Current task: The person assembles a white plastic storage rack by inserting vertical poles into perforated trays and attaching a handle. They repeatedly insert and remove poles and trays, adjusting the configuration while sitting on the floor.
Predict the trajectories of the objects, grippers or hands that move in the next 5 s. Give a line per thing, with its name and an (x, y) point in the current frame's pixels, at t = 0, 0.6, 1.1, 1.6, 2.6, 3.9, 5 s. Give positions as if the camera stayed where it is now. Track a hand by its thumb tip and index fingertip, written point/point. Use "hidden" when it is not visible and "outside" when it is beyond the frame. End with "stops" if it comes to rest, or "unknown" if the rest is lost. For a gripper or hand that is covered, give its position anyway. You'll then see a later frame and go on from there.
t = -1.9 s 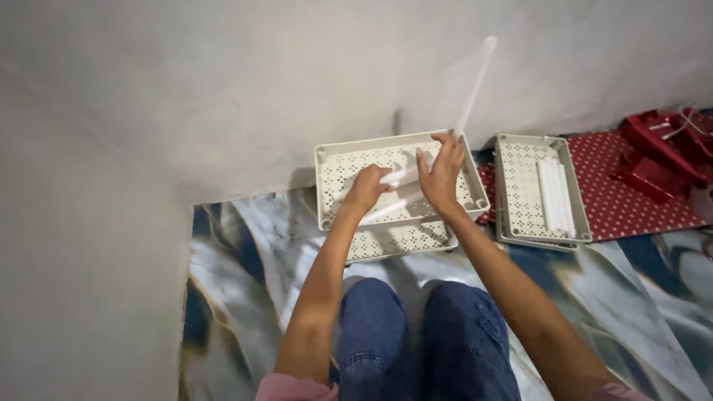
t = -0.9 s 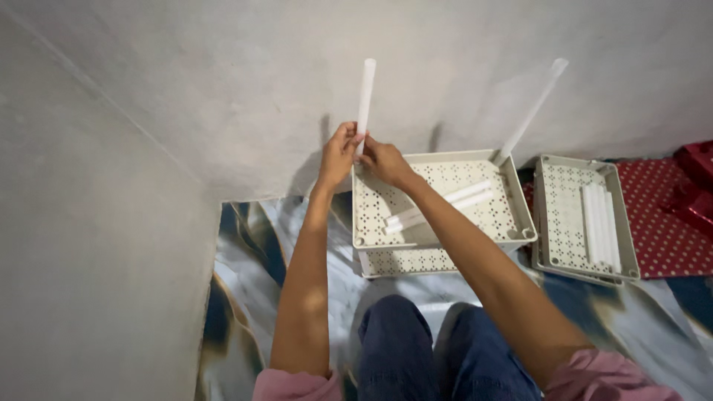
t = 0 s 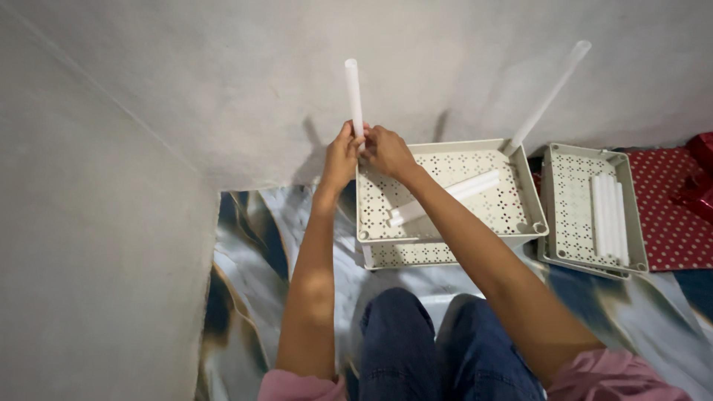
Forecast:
white plastic tiered rack: (448, 203) (448, 203) (448, 203) (443, 218) (433, 208) (440, 213) (440, 213)
white plastic pole: (446, 193) (446, 193) (440, 196) (414, 158) (341, 206) (365, 210) (365, 210)
white plastic pole: (446, 202) (446, 202) (446, 202) (446, 202) (446, 202) (597, 176) (618, 197)
left hand: (360, 137)/(364, 126) (407, 188)/(405, 171) (425, 203)/(426, 185) (376, 181)/(362, 153) (346, 239)/(348, 227) (532, 219)/(534, 202) (541, 228)/(559, 217)
right hand: (363, 152)/(364, 138) (460, 185)/(442, 178) (445, 188)/(438, 183) (409, 173)/(414, 157) (347, 237)/(342, 221) (559, 180)/(572, 163) (571, 222)/(594, 185)

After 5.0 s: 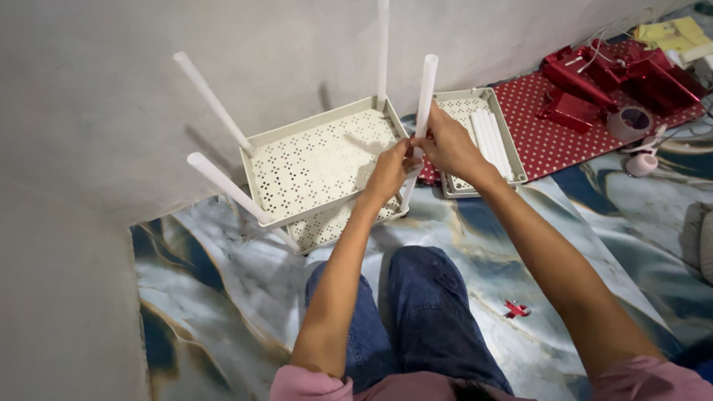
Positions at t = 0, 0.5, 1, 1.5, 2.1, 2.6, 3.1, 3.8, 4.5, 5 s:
white plastic pole: (424, 106) (429, 114) (449, 110) (363, 175) stops
perforated plastic tray: (477, 139) (477, 139) (477, 139) (476, 153) (490, 144) (556, 52) outside (318, 154) (307, 118) (300, 116)
left hand: (406, 158)/(417, 144) (405, 166)/(413, 150) (423, 166)/(411, 148) (457, 215)/(455, 195) (467, 210)/(472, 185) (467, 136)/(477, 112) (176, 15)/outside (189, 206)/(190, 185) (175, 204)/(172, 173) (165, 200)/(174, 170)
right hand: (416, 143)/(421, 104) (416, 149)/(420, 132) (451, 152)/(457, 141) (483, 187)/(480, 196) (508, 178)/(510, 183) (641, 87)/(649, 88) outside/(555, 18) (420, 107)/(426, 117) (400, 73)/(405, 70) (390, 80)/(393, 75)

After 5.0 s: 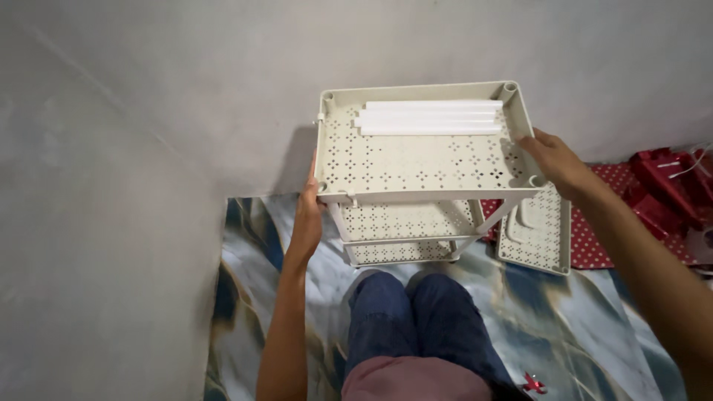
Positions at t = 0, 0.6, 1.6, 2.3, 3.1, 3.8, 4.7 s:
white plastic tiered rack: (407, 225) (407, 225) (414, 250) (411, 236) (410, 232) (410, 232) (419, 229)
white plastic pole: (339, 222) (339, 222) (342, 230) (352, 228) stops
white plastic pole: (497, 216) (497, 216) (497, 216) (525, 225) (532, 223) (537, 223) (350, 271)
left hand: (311, 180)/(319, 157) (310, 183)/(319, 160) (320, 192)/(335, 188) (523, 202)/(560, 177) (511, 204)/(551, 178) (507, 206)/(550, 181) (499, 222)/(533, 220)
right hand: (520, 139)/(518, 133) (521, 133)/(519, 133) (335, 218)/(317, 179) (525, 208)/(520, 197) (529, 211)/(525, 195) (529, 207)/(553, 169) (513, 165)/(536, 134)

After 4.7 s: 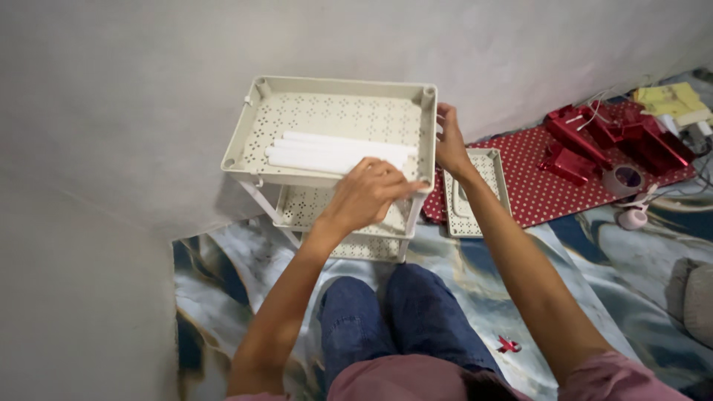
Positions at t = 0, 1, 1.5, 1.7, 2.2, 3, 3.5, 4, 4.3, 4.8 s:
white plastic tiered rack: (340, 217) (333, 233) (326, 255) (326, 255) (325, 259) (322, 240) (327, 221) (297, 221) (309, 214) (317, 229)
white plastic pole: hidden hidden hidden hidden hidden hidden hidden (364, 155) (365, 168) (376, 185)
perforated plastic tray: (336, 134) (290, 140) (274, 160) (272, 159) (276, 154) (286, 127) (283, 148) (256, 143) (257, 140) (267, 148)
left hand: (401, 193)/(427, 183) (238, 214)/(255, 209) (336, 224)/(356, 195) (340, 224)/(359, 196) (335, 229)/(357, 206) (321, 215)/(347, 198) (328, 228)/(329, 200) (198, 248)/(216, 221) (279, 197)/(273, 163) (352, 168)/(383, 138)
right hand: (415, 138)/(428, 105) (372, 189)/(369, 179) (355, 222)/(350, 212) (355, 222)/(349, 213) (354, 228)/(347, 216) (343, 216)/(332, 211) (330, 245)/(322, 233) (365, 152)/(377, 120) (361, 151)/(357, 137) (372, 172)/(366, 159)

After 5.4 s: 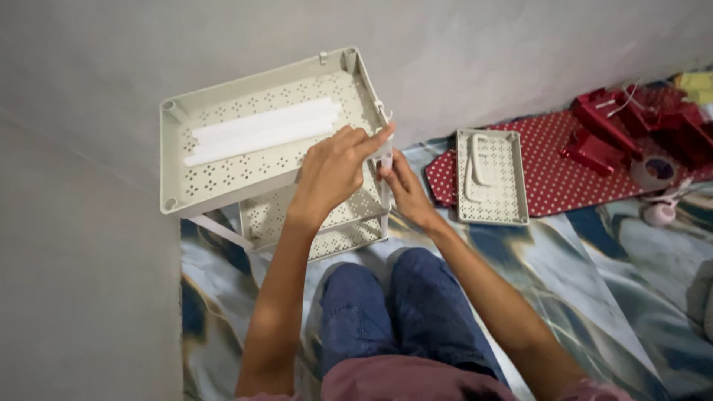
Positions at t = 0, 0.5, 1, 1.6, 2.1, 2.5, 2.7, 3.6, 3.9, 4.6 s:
white plastic tiered rack: (317, 217) (314, 218) (301, 221) (281, 216) (250, 226) (215, 250) stops
white plastic pole: (387, 178) (384, 183) (379, 190) (371, 190) (371, 190) (371, 190) (371, 190) hidden hidden hidden
perforated plastic tray: (273, 131) (271, 136) (265, 139) (242, 129) (215, 139) (188, 189) stops
white plastic pole: (260, 144) (260, 144) (260, 144) (260, 144) (260, 144) (266, 146) (267, 146) (338, 22) (342, 64) (348, 64)
left hand: (356, 160)/(391, 128) (365, 165)/(393, 138) (356, 167)/(391, 142) (255, 188)/(234, 175) (256, 189)/(249, 184) (280, 150)/(274, 142) (275, 143)/(273, 137) (356, 69)/(365, 47) (357, 101)/(364, 84) (363, 106)/(374, 90)
right hand: (383, 174)/(381, 154) (381, 168)/(374, 157) (378, 172)/(385, 151) (379, 162)/(374, 145) (409, 173)/(392, 148) (319, 142)/(313, 129) (316, 138)/(310, 115) (353, 93)/(349, 73) (364, 122)/(369, 95) (366, 125)/(370, 101)

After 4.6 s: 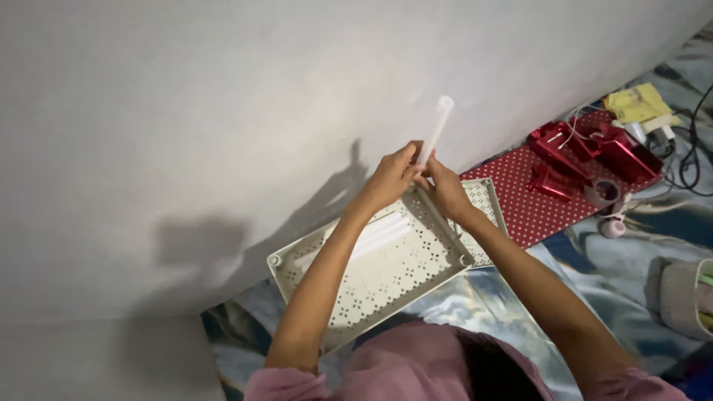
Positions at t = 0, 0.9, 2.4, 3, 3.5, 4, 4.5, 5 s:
white plastic pole: hidden hidden (336, 194) (261, 170) (266, 181) (257, 190) (263, 201) (271, 194)
left hand: (419, 163)/(425, 149) (431, 159)/(427, 148) (338, 193)/(340, 171) (273, 170)/(260, 151) (280, 183)/(271, 166) (272, 192)/(264, 174) (275, 203)/(274, 189) (283, 201)/(289, 191)
right hand: (415, 178)/(416, 157) (423, 175)/(422, 149) (371, 209)/(372, 204) (285, 215)/(296, 205) (289, 221)/(294, 213) (286, 227)/(290, 218) (289, 230)/(281, 209) (295, 219)/(286, 205)

